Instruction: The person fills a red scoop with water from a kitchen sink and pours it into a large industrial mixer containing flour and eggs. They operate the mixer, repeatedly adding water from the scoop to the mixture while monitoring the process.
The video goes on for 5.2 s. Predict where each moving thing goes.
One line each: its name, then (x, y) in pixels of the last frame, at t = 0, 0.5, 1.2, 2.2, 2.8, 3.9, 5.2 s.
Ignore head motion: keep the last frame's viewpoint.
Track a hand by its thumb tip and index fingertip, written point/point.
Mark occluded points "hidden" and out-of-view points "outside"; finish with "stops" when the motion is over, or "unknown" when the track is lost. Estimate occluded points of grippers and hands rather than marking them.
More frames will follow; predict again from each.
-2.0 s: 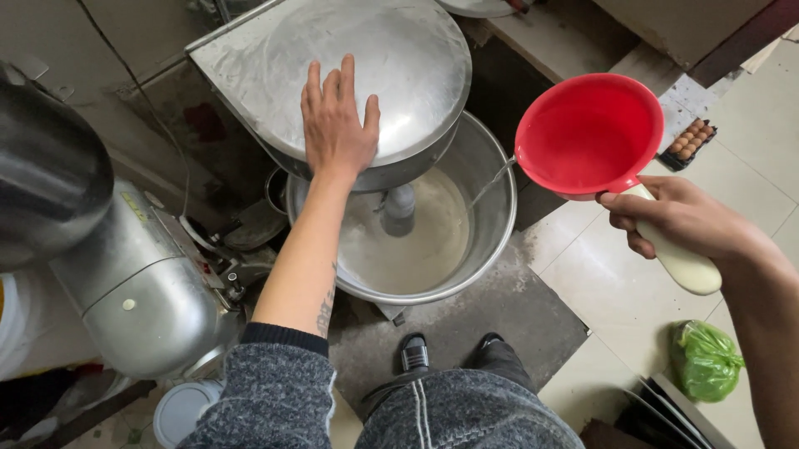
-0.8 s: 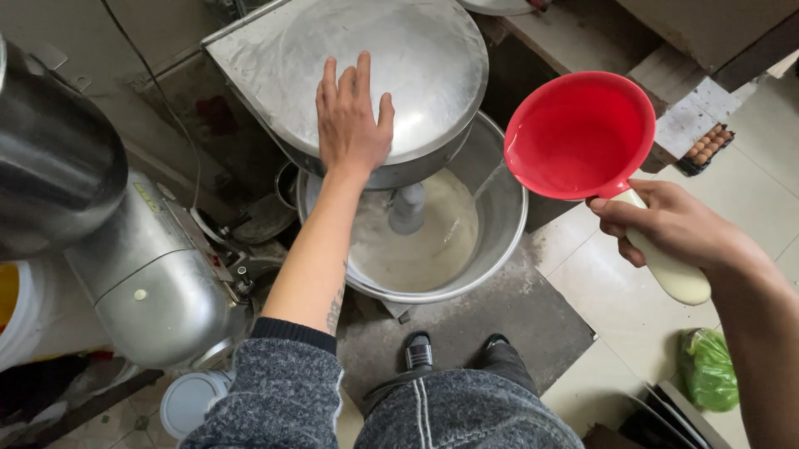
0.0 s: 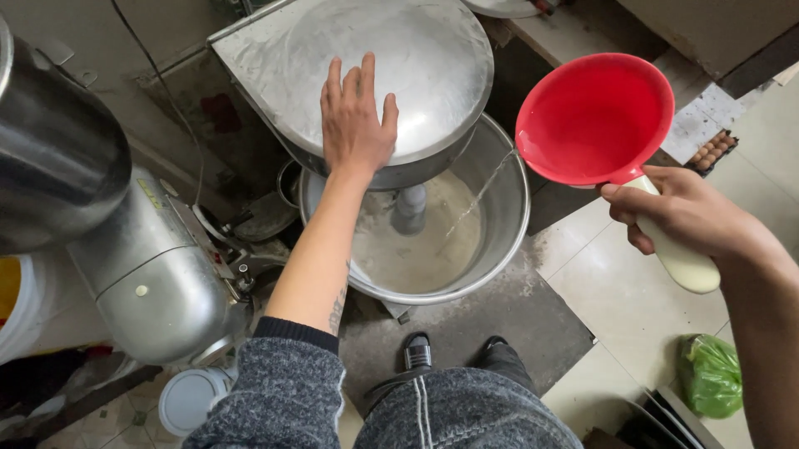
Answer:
red scoop with cream handle: (603, 132) (613, 124) (610, 139) (611, 109) (601, 119) (639, 142) (606, 152)
right hand: (601, 191)/(621, 213) (607, 184)/(628, 202) (608, 200)/(615, 212) (602, 171)/(615, 185) (595, 178)/(607, 194) (628, 203)/(638, 218) (602, 210)/(619, 231)

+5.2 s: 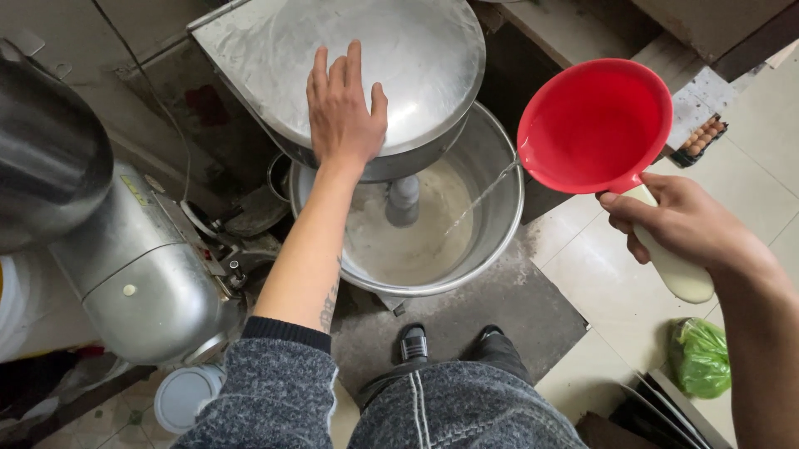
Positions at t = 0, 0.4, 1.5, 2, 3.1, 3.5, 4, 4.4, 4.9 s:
red scoop with cream handle: (603, 138) (603, 123) (582, 64) (579, 68) (583, 67) (585, 66) (583, 70) (588, 73) (607, 89)
right hand: (599, 198)/(616, 219) (599, 180)/(620, 212) (574, 126)/(590, 143) (573, 130)/(592, 160) (577, 132)/(603, 167) (578, 130)/(604, 164) (576, 133)/(600, 167) (581, 137)/(602, 168) (598, 152)/(623, 183)

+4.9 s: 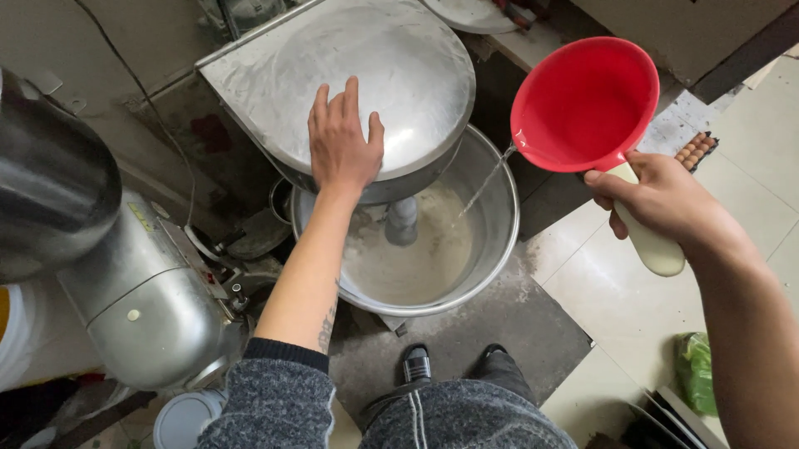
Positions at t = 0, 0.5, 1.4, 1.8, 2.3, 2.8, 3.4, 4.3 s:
red scoop with cream handle: (592, 117) (614, 141) (628, 183) (622, 192) (611, 171) (599, 121) (578, 98) (580, 99)
right hand: (586, 175)/(611, 205) (609, 200)/(630, 225) (625, 245)/(637, 264) (621, 255)/(633, 272) (608, 234)/(625, 261) (591, 182)/(606, 207) (566, 152)/(574, 156) (566, 152)/(586, 158)

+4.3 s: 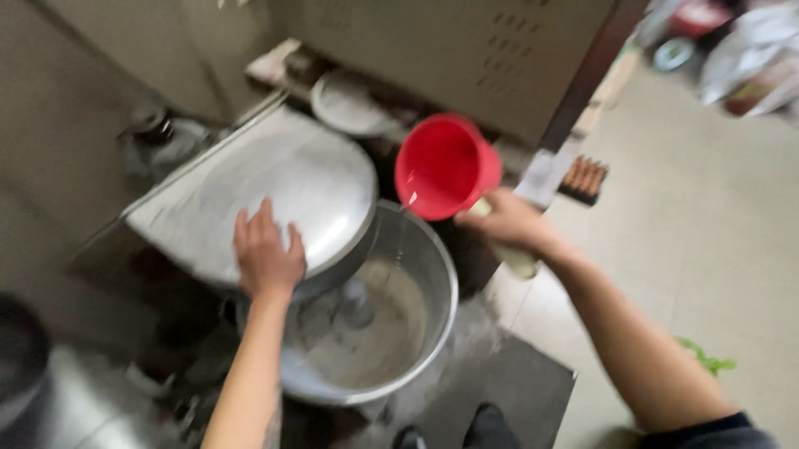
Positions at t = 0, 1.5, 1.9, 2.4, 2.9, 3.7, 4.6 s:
red scoop with cream handle: (452, 175) (455, 191) (474, 204) (487, 209) (484, 200) (473, 196) (473, 192)
right hand: (454, 217)/(474, 217) (471, 239)/(493, 259) (489, 253)/(507, 265) (500, 258)/(521, 275) (495, 251)/(518, 272) (487, 246)/(505, 267) (487, 245)/(506, 264)

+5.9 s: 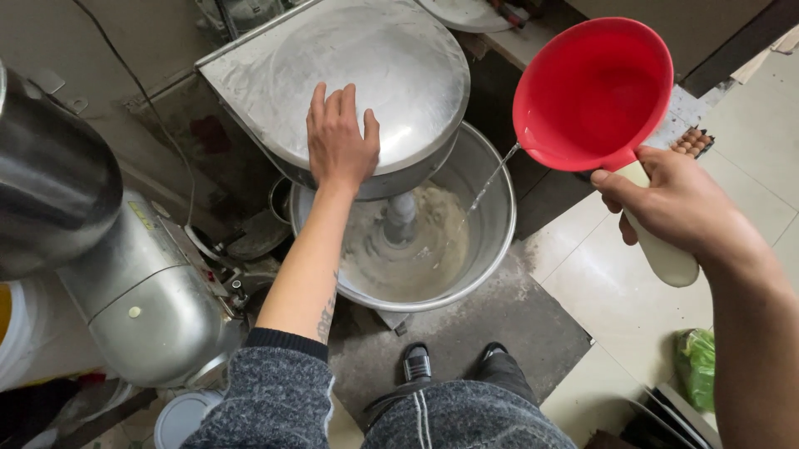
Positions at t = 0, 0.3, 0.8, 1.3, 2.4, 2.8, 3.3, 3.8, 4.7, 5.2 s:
red scoop with cream handle: (601, 107) (596, 107) (593, 106) (593, 108) (593, 103) (592, 99) (595, 97) (602, 95) (585, 111) (617, 119)
left hand: (370, 113)/(353, 89) (369, 113)/(353, 89) (369, 113)/(353, 89) (368, 113)/(353, 89) (369, 113)/(353, 89) (369, 112)/(353, 87) (368, 112)/(352, 89) (368, 112)/(352, 88) (363, 127)/(346, 101) (362, 123)/(343, 102)
right hand: (595, 175)/(613, 203) (592, 175)/(609, 203) (589, 175)/(607, 201) (590, 179)/(605, 199) (588, 174)/(602, 198) (589, 170)/(606, 197) (592, 169)/(607, 193) (596, 167)/(608, 185) (590, 170)/(593, 173) (612, 182)/(623, 195)

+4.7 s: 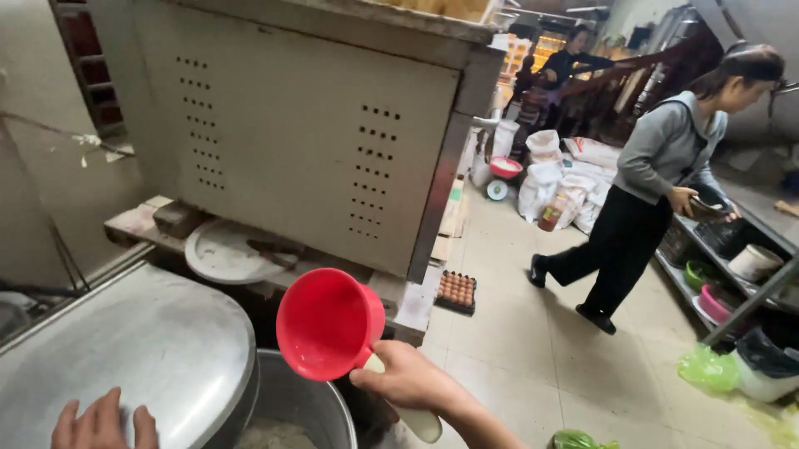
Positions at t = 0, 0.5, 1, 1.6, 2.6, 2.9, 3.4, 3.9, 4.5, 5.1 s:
red scoop with cream handle: (336, 332) (352, 335) (355, 332) (352, 329) (350, 314) (340, 313) (327, 316) (322, 313) (319, 323) (324, 322)
right hand: (357, 376)/(364, 374) (370, 382)/(382, 388) (370, 376)/(382, 379) (367, 373)/(381, 376) (365, 360)/(380, 367) (358, 360)/(376, 374) (345, 363)/(360, 371) (337, 360)/(354, 363) (338, 369)/(360, 384) (343, 368)/(361, 378)

